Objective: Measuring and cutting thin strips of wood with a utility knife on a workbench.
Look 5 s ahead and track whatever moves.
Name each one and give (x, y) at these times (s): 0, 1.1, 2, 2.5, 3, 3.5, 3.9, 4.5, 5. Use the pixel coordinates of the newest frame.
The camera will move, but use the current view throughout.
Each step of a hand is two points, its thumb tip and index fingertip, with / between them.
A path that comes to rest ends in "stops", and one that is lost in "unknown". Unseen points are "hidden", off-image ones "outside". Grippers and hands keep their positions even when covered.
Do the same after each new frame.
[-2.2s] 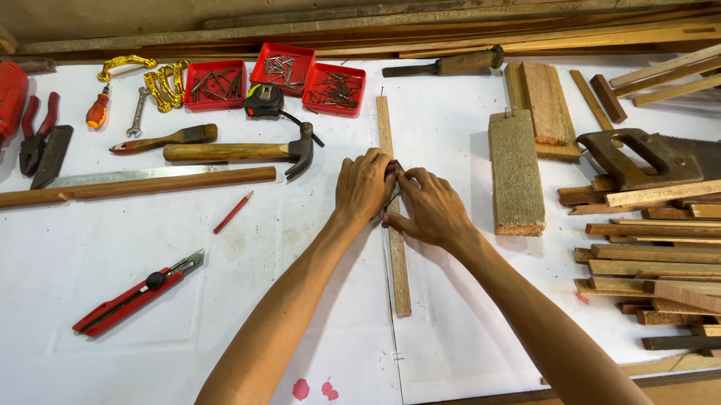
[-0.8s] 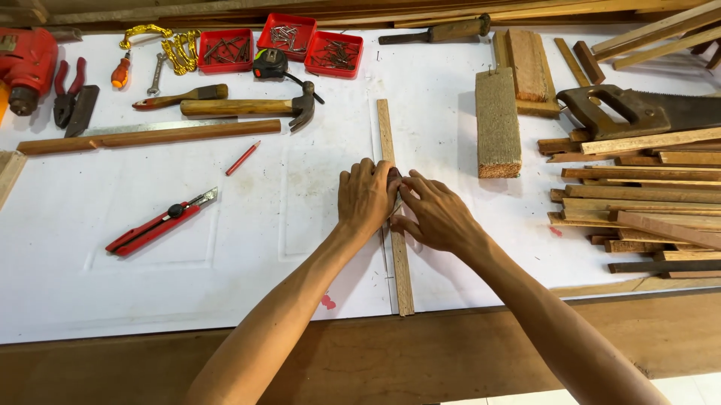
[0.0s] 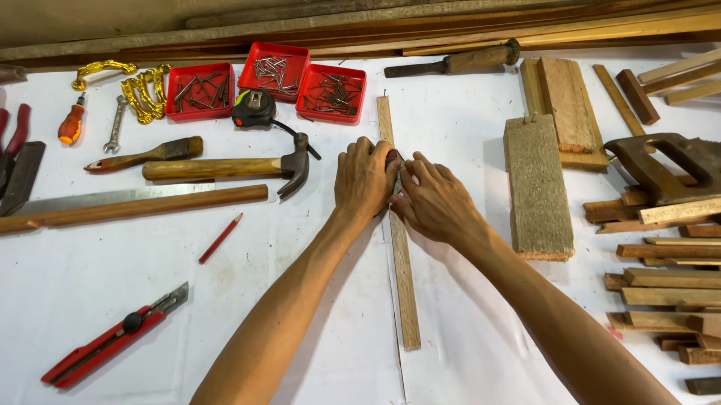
thin wood strip with one darker face: (398, 223) (410, 279) (419, 348) (404, 259) (401, 220) (404, 224) (403, 244) (413, 308) (412, 347)
folded piece of sandpaper: (393, 174) (400, 203) (413, 373) (400, 296) (396, 230) (395, 148) (397, 164) (406, 248) (419, 379)
left hand: (397, 162)/(390, 153) (397, 188)/(392, 185) (425, 363)/(411, 339) (411, 279)/(401, 264) (403, 211)/(399, 198) (395, 128)/(391, 125) (402, 144)/(392, 141) (416, 227)/(399, 228) (422, 371)/(414, 361)
right hand: (390, 201)/(405, 171) (395, 234)/(410, 206) outside/(432, 385) (414, 313)/(418, 288) (403, 245)/(418, 227) (397, 158)/(411, 138) (399, 173)/(403, 135) (410, 255)/(415, 219) (429, 402)/(434, 355)

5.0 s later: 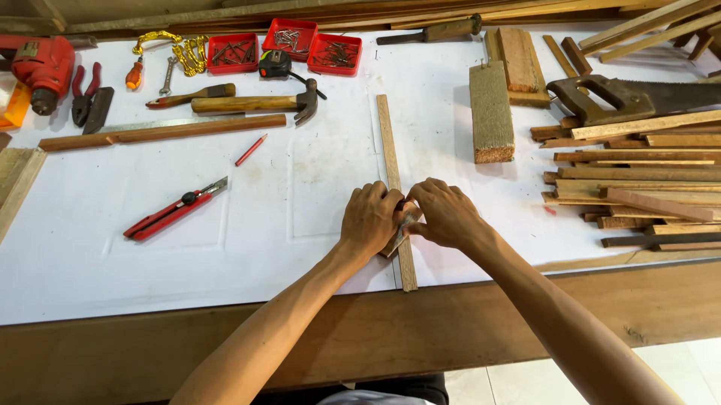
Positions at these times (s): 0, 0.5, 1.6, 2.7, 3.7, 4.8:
thin wood strip with one darker face: (394, 189) (393, 174) (392, 134) (384, 132) (386, 134) (390, 132)
folded piece of sandpaper: (401, 228) (400, 223) (391, 120) (343, 149) (308, 159) (308, 159)
left hand: (401, 210)/(396, 202) (401, 201)/(391, 192) (391, 85)/(385, 82) (340, 123)/(339, 102) (372, 140)/(367, 130) (389, 133)/(381, 119)
right hand: (406, 232)/(411, 202) (403, 232)/(399, 187) (393, 111)/(397, 87) (353, 142)/(351, 114) (390, 140)/(398, 134) (389, 151)/(395, 139)

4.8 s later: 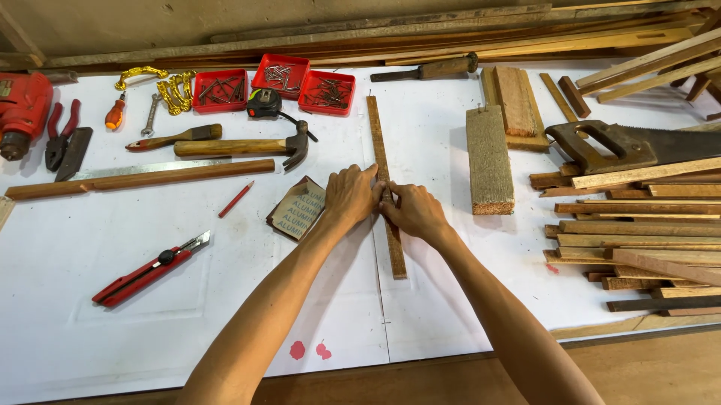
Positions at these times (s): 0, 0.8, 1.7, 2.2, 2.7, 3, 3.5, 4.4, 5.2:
thin wood strip with one darker face: (384, 186) (376, 188) (387, 182) (384, 174) (385, 175) (386, 169) (386, 176) stops
folded piece of sandpaper: (297, 209) (306, 214) (376, 216) (379, 232) (381, 207) (386, 213) (382, 196) (382, 168) (378, 173)
left hand: (383, 185)/(374, 168) (309, 219)/(284, 201) (396, 214)/(371, 204) (400, 222)/(376, 216) (394, 186)/(374, 186) (397, 196)/(378, 191) (391, 173)/(376, 172) (389, 142)/(375, 140) (386, 147)/(372, 146)
right hand: (382, 206)/(389, 191) (316, 228)/(308, 203) (403, 207)/(392, 191) (398, 198)/(386, 186) (389, 236)/(397, 165) (391, 233)/(392, 168) (387, 235)/(400, 159) stops

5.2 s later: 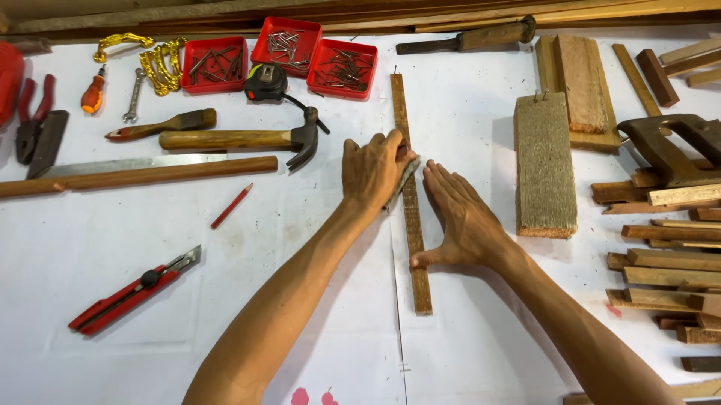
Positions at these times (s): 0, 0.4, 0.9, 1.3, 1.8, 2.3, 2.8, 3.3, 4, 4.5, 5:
thin wood strip with one darker face: (410, 194) (410, 188) (410, 199) (408, 198) (411, 197) (409, 203) (414, 201) (415, 203) (396, 198) (415, 200) (428, 181)
folded piece of sandpaper: (402, 178) (401, 159) (406, 252) (402, 197) (403, 152) (404, 206) (405, 150) (407, 114) (455, 231) (465, 214) (450, 237)
left hand: (416, 153)/(398, 151) (414, 134)/(397, 132) (427, 234)/(406, 227) (415, 176)/(397, 173) (414, 129)/(396, 126) (414, 182)/(396, 181) (414, 126)/(398, 124) (409, 90)/(396, 81) (461, 220)/(441, 210) (432, 226)/(407, 223) (422, 217)/(401, 215)
right hand: (414, 270)/(433, 170) (411, 265)/(435, 165) (414, 279)/(416, 183) (407, 247)/(420, 162) (396, 219)/(428, 140) (399, 226)/(408, 162) (396, 191)/(425, 120) (395, 165)/(421, 107) (462, 249)/(466, 226) (442, 256)/(440, 224) (430, 259)/(436, 199)

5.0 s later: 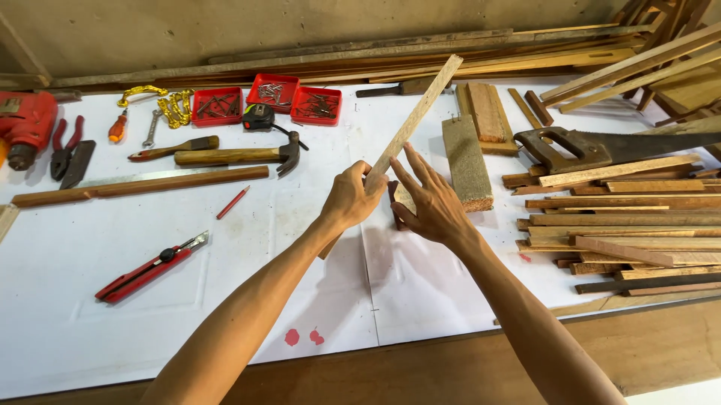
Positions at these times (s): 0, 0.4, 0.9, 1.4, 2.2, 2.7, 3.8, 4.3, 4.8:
thin wood strip with one darker face: (389, 158) (302, 162) (256, 215) (219, 234) (23, 306) outside outside outside outside
left hand: (386, 178)/(372, 182) (303, 190)/(285, 193) (252, 235)/(247, 219) (203, 245)/(205, 231) (59, 304)/(41, 299) outside (19, 324)/(7, 324) (46, 293)/(27, 311) (233, 251)/(228, 239)
right hand: (394, 209)/(392, 158) (325, 212)/(301, 167) (291, 219)/(269, 198) (272, 229)/(275, 217) (94, 255)/(63, 249) (23, 317)/outside (35, 319)/(13, 299) (133, 289)/(122, 264) (302, 260)/(292, 226)

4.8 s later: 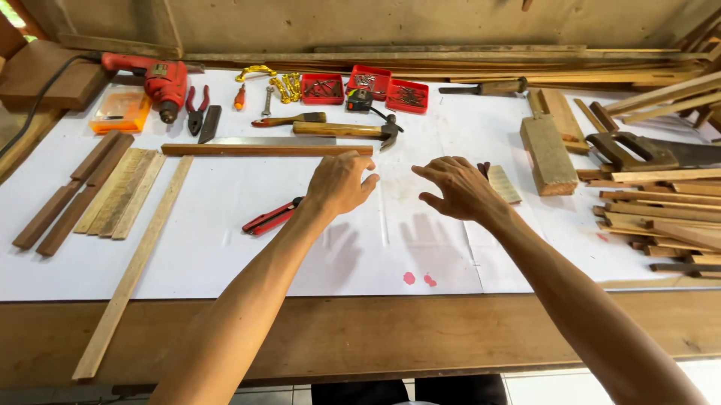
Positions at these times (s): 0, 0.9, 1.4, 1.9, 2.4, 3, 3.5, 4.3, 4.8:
thin pale wood strip: (657, 182) (657, 182) (657, 182) (657, 182) (672, 198) (662, 189) (618, 180) (508, 174) (404, 146)
left hand: (377, 178)/(369, 170) (622, 225)/(620, 210) (637, 219)/(636, 207) (663, 162)/(659, 154) (649, 177)/(641, 164) (655, 157)/(646, 164) (644, 167)/(639, 162) (541, 146)/(527, 143) (492, 137)/(481, 132)
right hand: (421, 195)/(414, 168) (662, 254)/(670, 220) (717, 234)/(717, 206) (684, 178)/(689, 160) (671, 178)/(672, 168) (694, 174)/(695, 157) (690, 170)/(687, 159) (635, 180)/(651, 181) (516, 136)/(522, 132)

